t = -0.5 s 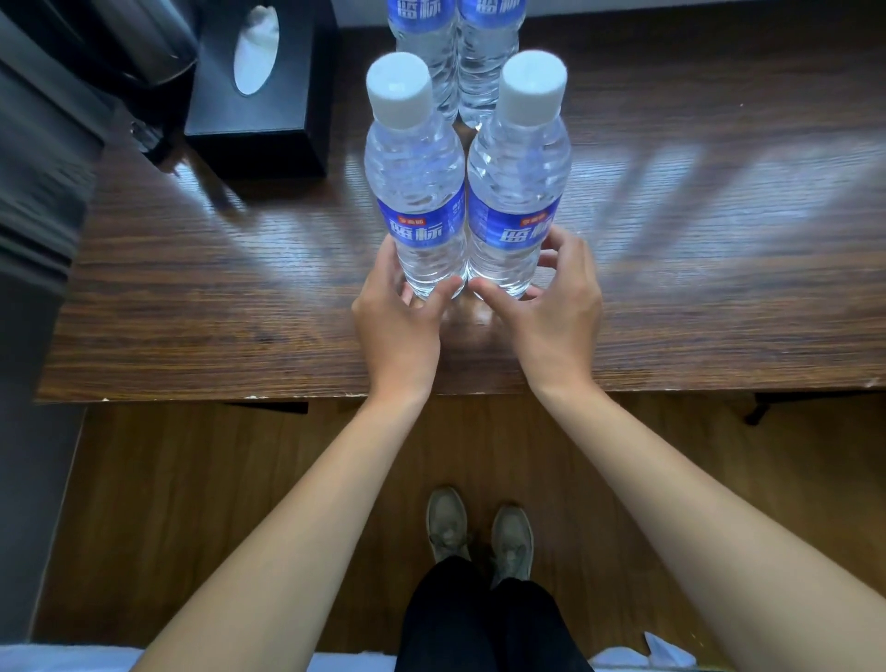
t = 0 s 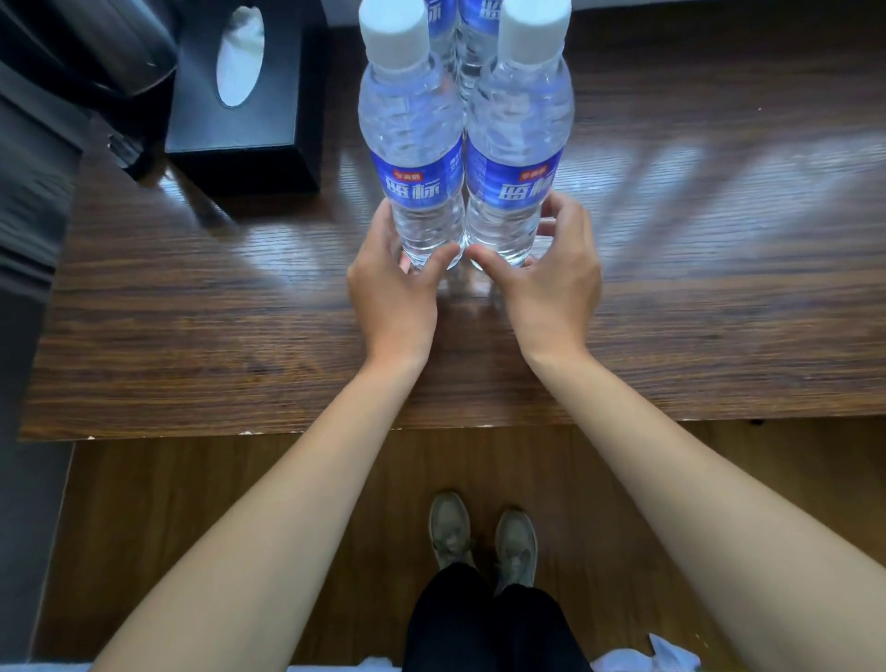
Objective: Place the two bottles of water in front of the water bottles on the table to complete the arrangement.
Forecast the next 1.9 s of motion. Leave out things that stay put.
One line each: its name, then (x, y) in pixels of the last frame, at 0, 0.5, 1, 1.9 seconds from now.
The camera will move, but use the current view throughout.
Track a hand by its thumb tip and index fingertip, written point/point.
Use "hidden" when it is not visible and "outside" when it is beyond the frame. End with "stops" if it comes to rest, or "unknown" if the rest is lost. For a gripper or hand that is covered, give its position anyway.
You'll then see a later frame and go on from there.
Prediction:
clear water bottle with blue label: (415, 150) (415, 95) (418, 77) (423, 83)
clear water bottle with blue label: (516, 150) (513, 95) (510, 61) (510, 73)
left hand: (456, 247)/(411, 206) (454, 192)/(413, 152) (455, 164)/(414, 118) (460, 160)/(429, 118)
right hand: (469, 240)/(535, 200) (468, 185)/(530, 148) (465, 146)/(525, 114) (466, 151)/(508, 127)

